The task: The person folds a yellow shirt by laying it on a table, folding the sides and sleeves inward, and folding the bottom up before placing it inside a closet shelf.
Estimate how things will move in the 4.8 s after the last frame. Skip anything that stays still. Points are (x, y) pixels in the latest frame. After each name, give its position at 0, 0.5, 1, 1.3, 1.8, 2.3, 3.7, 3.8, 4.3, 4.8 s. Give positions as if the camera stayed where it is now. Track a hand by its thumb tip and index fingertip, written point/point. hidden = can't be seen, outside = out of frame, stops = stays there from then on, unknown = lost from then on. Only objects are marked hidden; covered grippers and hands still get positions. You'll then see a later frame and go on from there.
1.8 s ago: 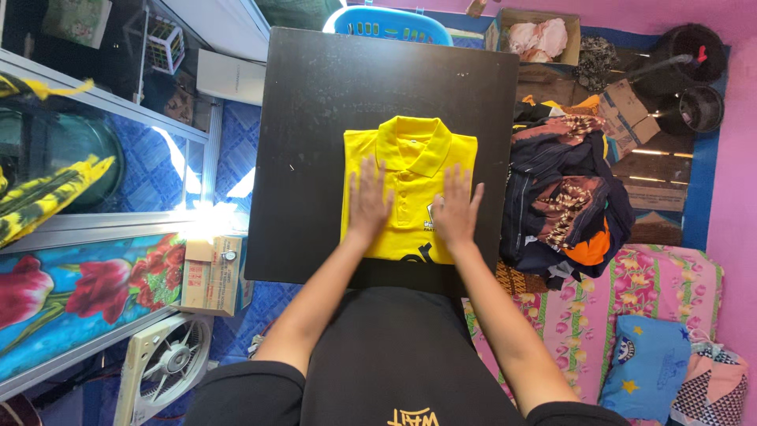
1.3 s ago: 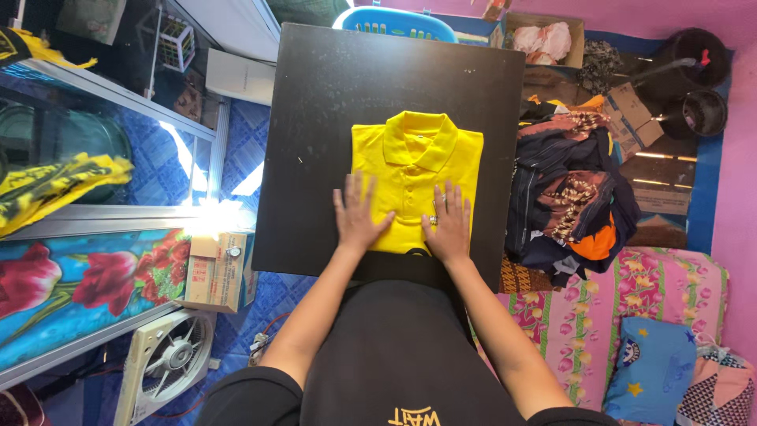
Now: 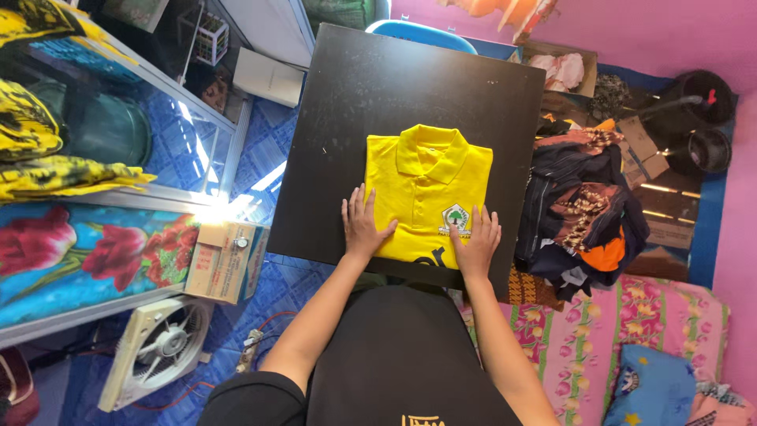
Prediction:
folded yellow polo shirt: (425, 199) (425, 199) (424, 214) (425, 223) (419, 235) (394, 238) (271, 205) (265, 199) (245, 169) (236, 135)
left hand: (396, 221)/(371, 189) (396, 226)/(373, 198) (394, 237)/(375, 224) (386, 245)/(376, 244) (376, 260)/(354, 257) (345, 251)/(345, 253) (191, 230)/(201, 221) (180, 223)/(188, 212) (160, 183)/(168, 174) (147, 139)/(159, 135)
right hand: (452, 228)/(475, 208) (452, 229)/(477, 208) (465, 231)/(478, 207) (471, 220)/(480, 205) (455, 215)/(457, 210) (419, 211)/(417, 208) (288, 184)/(283, 174) (282, 175)/(277, 165) (265, 138)/(260, 127) (256, 95)/(252, 87)

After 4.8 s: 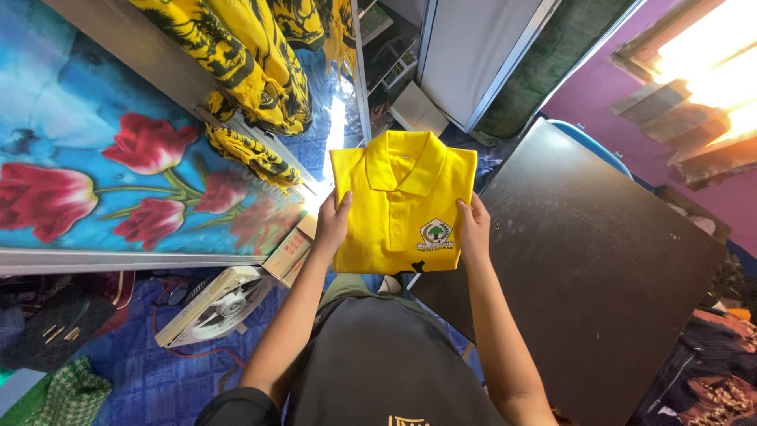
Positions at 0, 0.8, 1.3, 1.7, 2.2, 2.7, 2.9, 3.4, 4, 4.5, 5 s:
folded yellow polo shirt: (401, 207) (440, 161) (459, 100) (480, 51) outside outside outside outside outside outside outside
left hand: (349, 194)/(352, 189) (402, 141)/(401, 127) (415, 74)/(414, 60) (435, 22)/(435, 8) outside outside outside outside outside outside outside
right hand: (460, 201)/(456, 190) (502, 164)/(498, 154) (525, 105)/(525, 92) (554, 54)/(553, 40) outside outside outside outside outside outside outside

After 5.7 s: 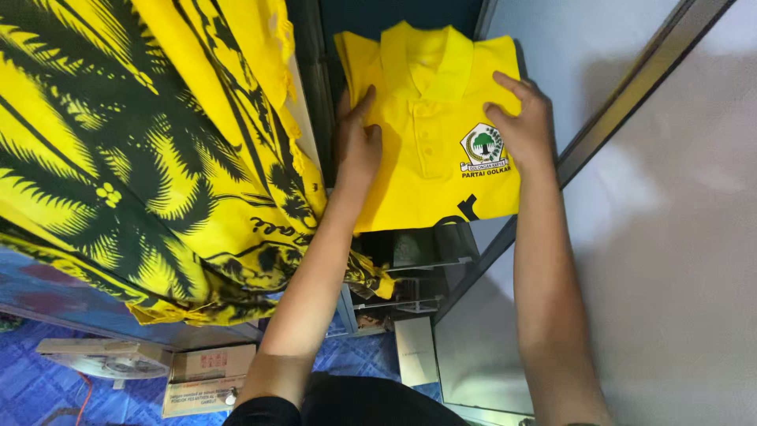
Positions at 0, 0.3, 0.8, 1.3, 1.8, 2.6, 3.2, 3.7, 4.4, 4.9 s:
folded yellow polo shirt: (431, 134) (410, 129) (412, 87) (414, 83) (440, 57) (393, 86) stops
left hand: (371, 130)/(373, 90) (361, 119)/(341, 86) (361, 63)/(340, 37) (369, 53)/(350, 47) (399, 38)/(377, 38) (442, 19)/outside (366, 27)/(350, 11) (408, 78)/(380, 68) (386, 120)/(360, 98) (382, 125)/(357, 109)
right hand: (487, 107)/(494, 72) (460, 108)/(463, 75) (475, 57)/(476, 21) (464, 59)/(462, 34) (488, 42)/(488, 24) (449, 32)/(460, 6) (469, 24)/(479, 14) (402, 89)/(396, 70) (414, 107)/(420, 91) (414, 118)/(421, 93)

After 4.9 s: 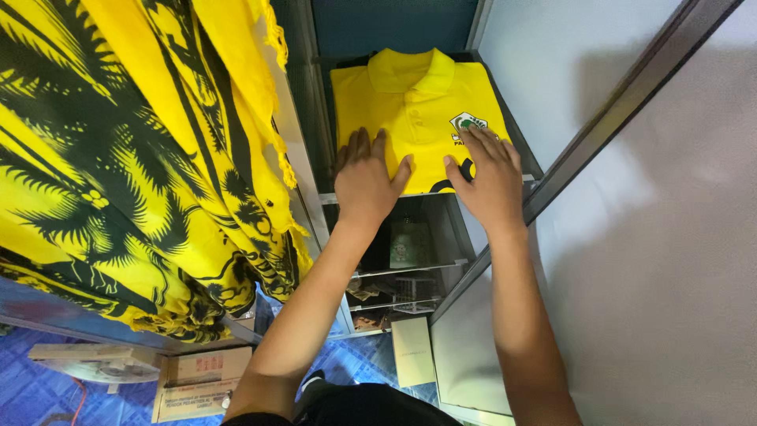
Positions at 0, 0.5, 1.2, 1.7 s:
left hand: (407, 159)/(379, 133) (431, 183)/(417, 158) outside outside
right hand: (448, 159)/(464, 130) (482, 184)/(493, 160) outside outside

